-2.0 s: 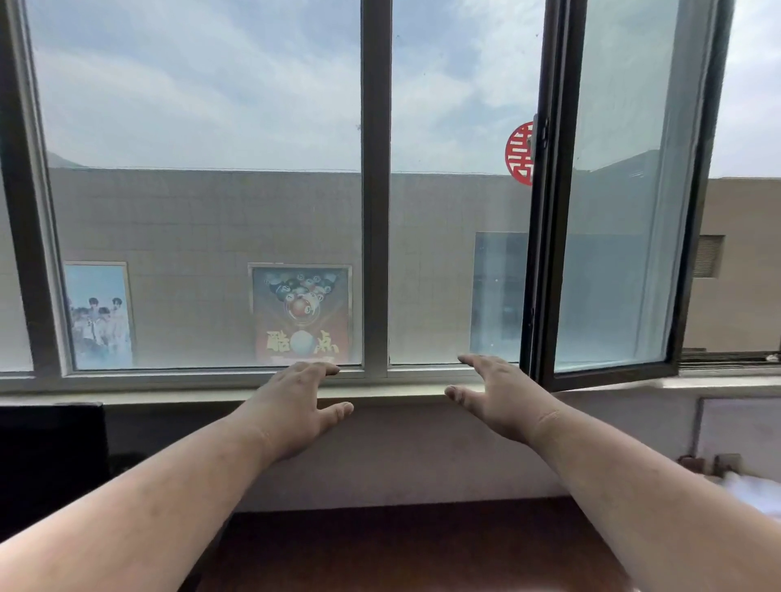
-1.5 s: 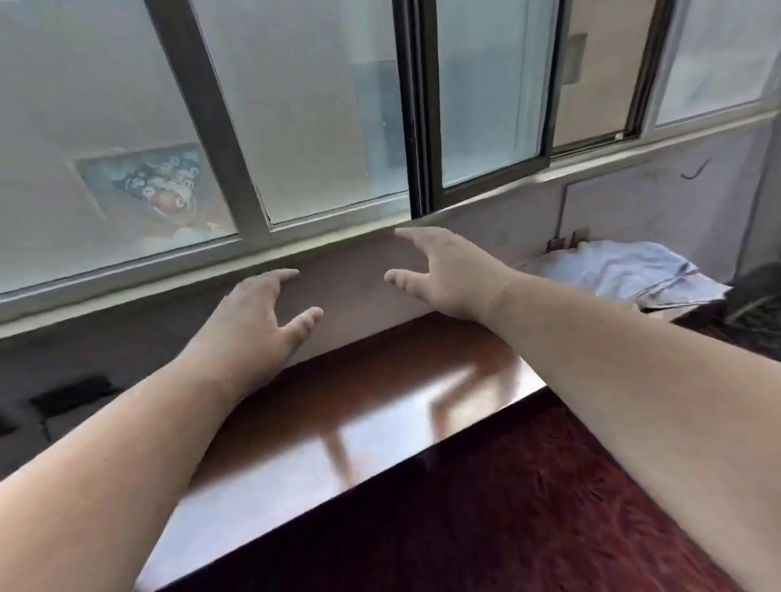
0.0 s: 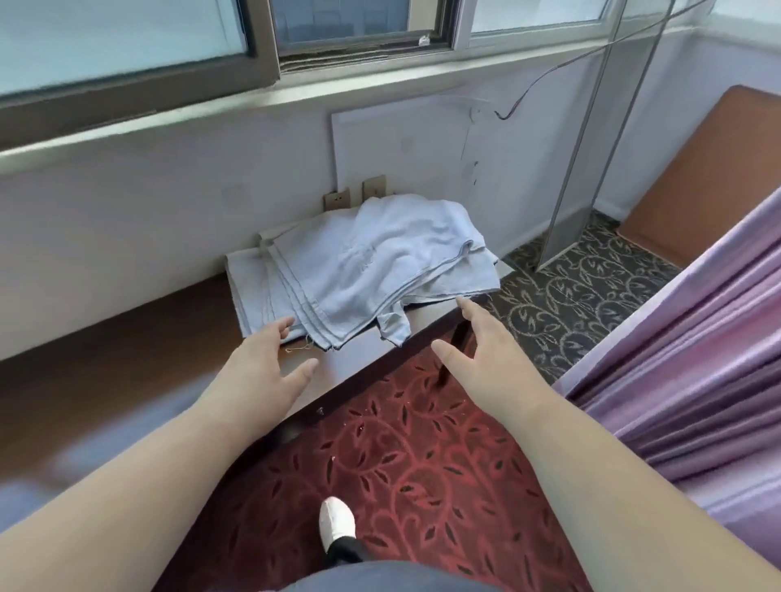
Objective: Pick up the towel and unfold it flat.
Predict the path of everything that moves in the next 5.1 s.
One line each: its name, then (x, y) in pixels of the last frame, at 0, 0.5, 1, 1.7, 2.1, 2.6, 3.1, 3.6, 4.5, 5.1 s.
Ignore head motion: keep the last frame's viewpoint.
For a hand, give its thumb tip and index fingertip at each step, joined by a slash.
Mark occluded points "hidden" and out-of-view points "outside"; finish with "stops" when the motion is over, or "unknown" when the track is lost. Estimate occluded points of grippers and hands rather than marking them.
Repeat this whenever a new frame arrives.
white towel: (376, 260) (376, 260) (376, 260) (376, 260) (376, 260) (384, 252) (387, 243) (387, 206) (92, 308) outside
left hand: (313, 358)/(290, 312) (362, 245)/(349, 223) (371, 236)/(348, 214) (363, 228)/(340, 221) (343, 217)/(329, 211) (344, 218)/(333, 216) (316, 222)/(308, 219) (311, 196)/(310, 196) outside outside
right hand: (434, 341)/(458, 294) (432, 244)/(447, 221) (416, 211)/(420, 192) (395, 216)/(391, 200) (386, 201)/(386, 198) (378, 211)/(378, 206) (404, 189)/(410, 191) (381, 156)/(389, 161) (143, 195)/(163, 193) outside

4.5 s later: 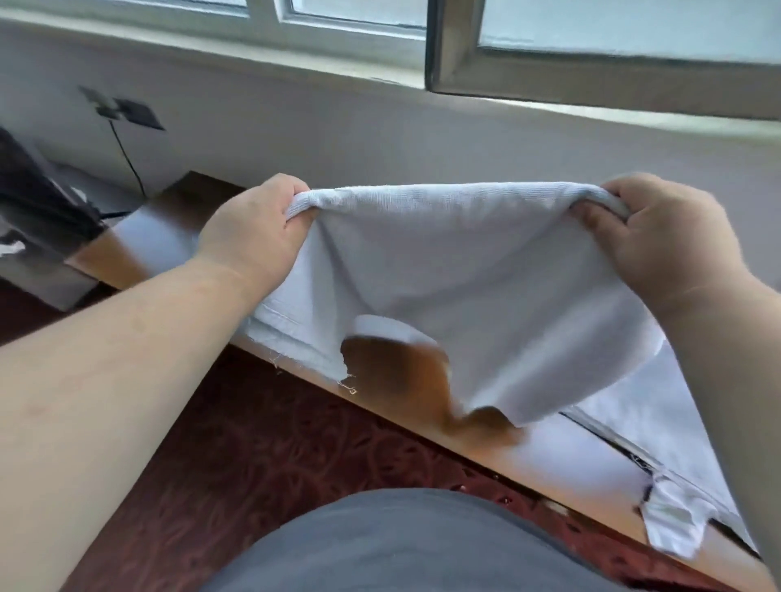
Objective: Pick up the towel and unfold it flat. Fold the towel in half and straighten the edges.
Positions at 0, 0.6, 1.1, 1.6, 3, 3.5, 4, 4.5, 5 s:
white towel: (451, 281) (304, 258) (280, 264) (301, 280) (280, 278) (270, 271) (257, 271) (253, 258) (254, 260)
left hand: (314, 200)/(304, 206) (174, 182)/(166, 194) (190, 192)/(185, 195) (235, 207)/(232, 211) (202, 259)/(197, 263) (191, 264)/(191, 265) (170, 254)/(162, 240) (199, 210)/(202, 205) (215, 198)/(216, 201)
right hand: (580, 204)/(595, 208) (369, 190)/(387, 201) (352, 205)/(353, 200) (330, 259)/(348, 249) (214, 234)/(220, 230) (228, 195)/(238, 196) (218, 197)/(212, 194) (226, 195)/(224, 195) (218, 191)/(217, 192)

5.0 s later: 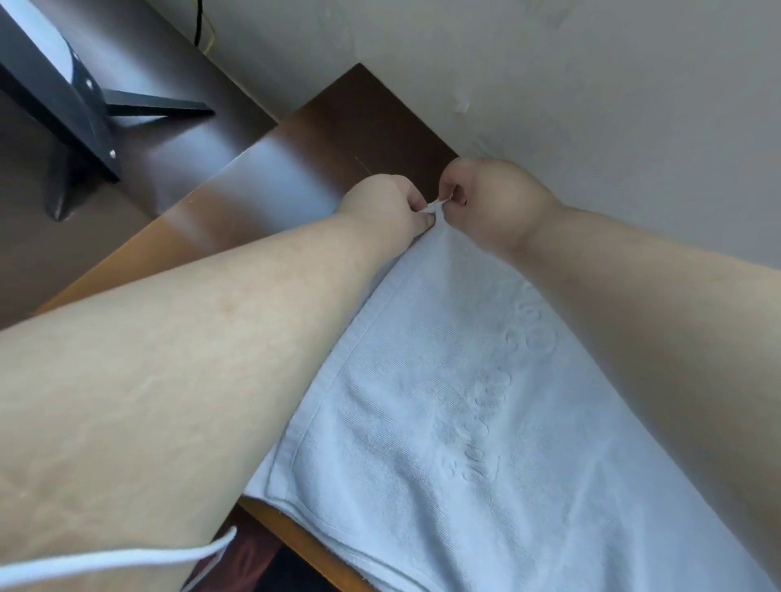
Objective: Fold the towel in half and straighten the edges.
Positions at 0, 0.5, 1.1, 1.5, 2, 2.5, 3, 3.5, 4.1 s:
white towel: (549, 488) (544, 480) (540, 473) (544, 470) (546, 468) (558, 454) (543, 447) (531, 421) (529, 385)
left hand: (432, 210)/(421, 206) (416, 203)/(429, 209) (421, 222)/(396, 231) (383, 285)/(348, 278) (343, 345)/(314, 334) (226, 402)/(224, 406) (247, 416)/(242, 431) (219, 414)/(237, 418) (238, 426)/(226, 369)
right hand: (453, 200)/(443, 197) (434, 175)/(434, 175) (442, 180)/(448, 202) (424, 181)/(435, 198) (441, 172)/(455, 176) (306, 356)/(291, 341) (273, 407)/(274, 412) (206, 423)/(231, 417) (371, 541)/(347, 475)

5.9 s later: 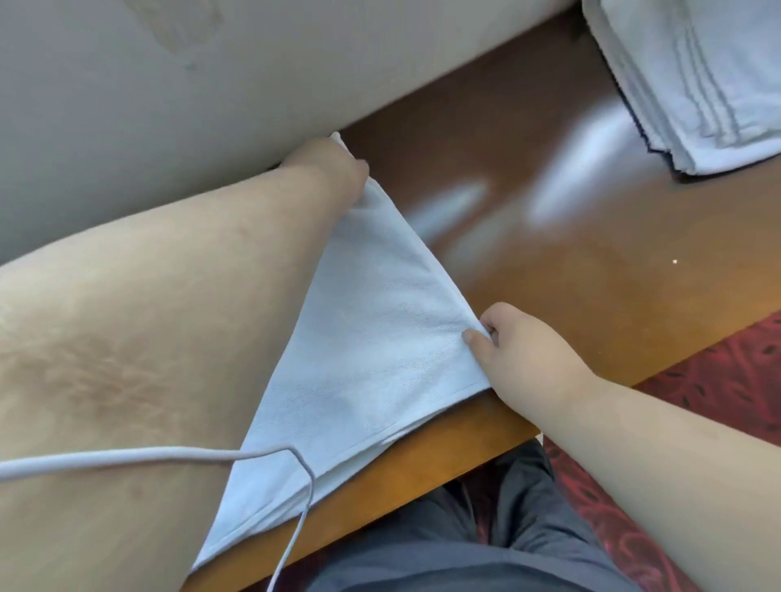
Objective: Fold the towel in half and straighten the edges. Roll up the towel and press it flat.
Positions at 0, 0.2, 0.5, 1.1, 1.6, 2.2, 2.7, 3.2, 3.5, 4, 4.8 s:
white towel: (287, 360) (296, 365) (217, 363) (217, 363) (222, 366) (221, 365) (228, 358) (182, 384) (181, 388) (183, 379) (181, 394)
right hand: (469, 327)/(487, 341) (474, 329)/(493, 333) (470, 338)/(450, 311) (390, 450)/(358, 388) (277, 541)/(260, 490) (202, 410)/(209, 402) (230, 376)/(211, 347) (160, 511)/(149, 488) (161, 484)/(165, 492) (180, 561)/(126, 496) outside

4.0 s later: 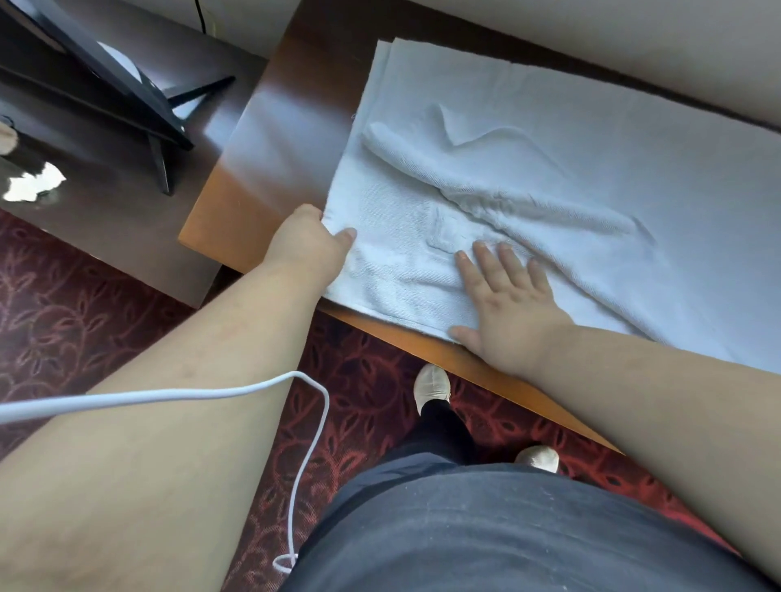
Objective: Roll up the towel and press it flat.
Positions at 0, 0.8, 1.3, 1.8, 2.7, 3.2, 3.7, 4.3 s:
white towel: (561, 214) (568, 224) (559, 226) (552, 214) (540, 214) (565, 227) (565, 227) (569, 246)
left hand: (351, 224)/(320, 218) (384, 119)/(388, 132) (378, 223)/(359, 198) (340, 238)/(314, 240) (306, 234)/(305, 229) (390, 240)/(406, 193) (359, 235)/(345, 191) (387, 214)/(405, 234)
right hand: (449, 323)/(464, 247) (525, 157)/(509, 156) (531, 141)/(548, 101) (433, 293)/(436, 229) (387, 297)/(392, 303) (420, 308)/(428, 242) (453, 318)/(446, 266) (540, 124)/(542, 135)

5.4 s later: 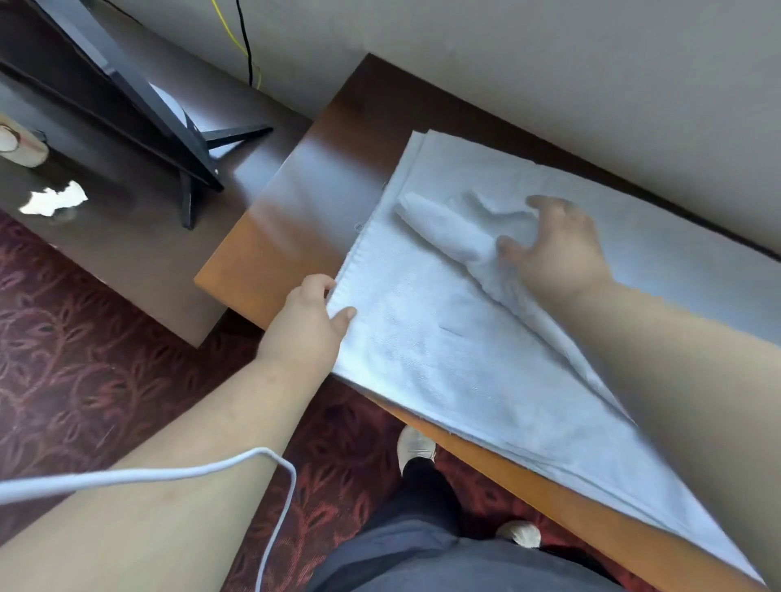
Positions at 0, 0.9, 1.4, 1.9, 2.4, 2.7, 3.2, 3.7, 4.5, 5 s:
white towel: (574, 336) (586, 321) (588, 322) (590, 323) (594, 333) (594, 333) (594, 333) (597, 339) (583, 328) (598, 336)
left hand: (350, 306)/(330, 286) (416, 171)/(403, 201) unknown
right hand: (502, 238)/(527, 204) (342, 365)/(361, 375) unknown

